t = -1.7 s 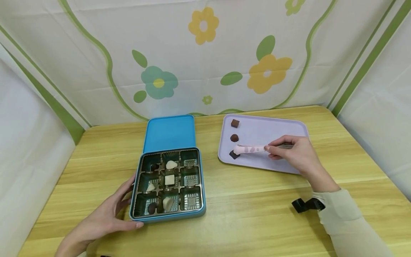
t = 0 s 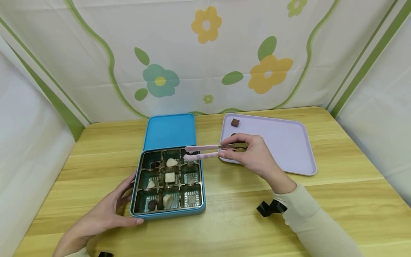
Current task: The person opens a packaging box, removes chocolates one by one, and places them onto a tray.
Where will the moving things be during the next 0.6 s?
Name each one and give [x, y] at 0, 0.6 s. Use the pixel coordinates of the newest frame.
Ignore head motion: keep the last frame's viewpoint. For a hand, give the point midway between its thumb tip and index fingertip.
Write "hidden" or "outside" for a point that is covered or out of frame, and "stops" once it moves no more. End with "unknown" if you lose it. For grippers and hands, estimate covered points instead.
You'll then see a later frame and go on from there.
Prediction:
pink-tipped tongs: [215, 151] [185, 149]
right hand: [220, 150] [185, 149]

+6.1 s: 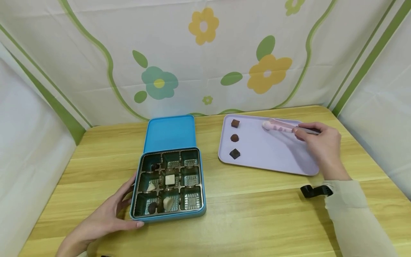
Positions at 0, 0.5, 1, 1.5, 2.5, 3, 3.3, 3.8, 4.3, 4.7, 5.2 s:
pink-tipped tongs: [290, 128] [278, 126] [216, 160] [188, 168] [184, 172] [192, 171] [197, 171] [201, 169] [221, 160] [252, 149] [294, 145]
white square chocolate: [170, 180] [170, 180] [170, 180] [170, 180] [167, 183] [169, 183] [169, 182] [171, 180] [188, 166] [219, 150] [261, 140]
right hand: [298, 127] [286, 126] [225, 159] [190, 170] [185, 173] [197, 170] [204, 168] [208, 167] [229, 159] [262, 150] [301, 146]

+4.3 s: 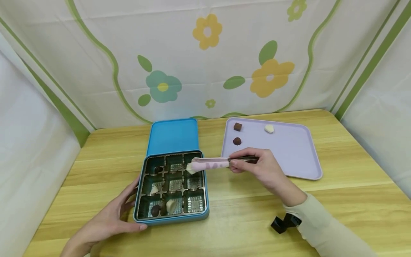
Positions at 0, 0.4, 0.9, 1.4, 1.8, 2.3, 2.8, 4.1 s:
pink-tipped tongs: [224, 163] [255, 152] [297, 148] [299, 147] [301, 148] [302, 148] [297, 148] [290, 145]
white square chocolate: [191, 168] [222, 152] [264, 142] [268, 141] [270, 140] [272, 140] [270, 141] [266, 143]
right hand: [232, 161] [265, 152] [304, 149] [309, 148] [310, 148] [310, 148] [307, 149] [299, 146]

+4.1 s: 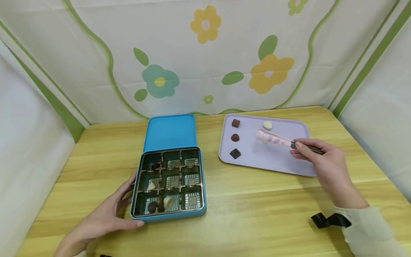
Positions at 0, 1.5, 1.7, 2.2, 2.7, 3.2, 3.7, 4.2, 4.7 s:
pink-tipped tongs: [288, 142] [186, 190] [183, 191] [183, 191] [186, 190] [193, 182] [214, 169] [232, 161] [260, 155]
white shell-shaped chocolate: [168, 202] [168, 202] [168, 202] [168, 203] [167, 202] [165, 197] [182, 181] [199, 167] [228, 156]
right hand: [298, 143] [187, 191] [181, 193] [183, 191] [189, 189] [199, 180] [224, 166] [243, 159] [269, 154]

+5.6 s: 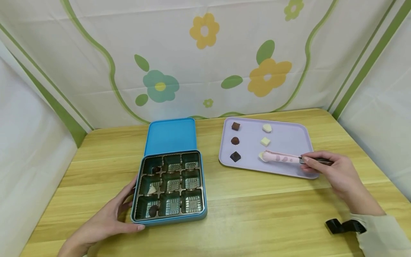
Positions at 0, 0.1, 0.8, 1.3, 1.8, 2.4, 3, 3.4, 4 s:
pink-tipped tongs: [297, 159] [297, 159] [301, 158] [300, 156] [300, 159] [302, 156] [291, 156] [256, 160] [208, 162]
right hand: [305, 160] [306, 160] [310, 159] [309, 159] [309, 159] [311, 157] [300, 157] [267, 159] [216, 159]

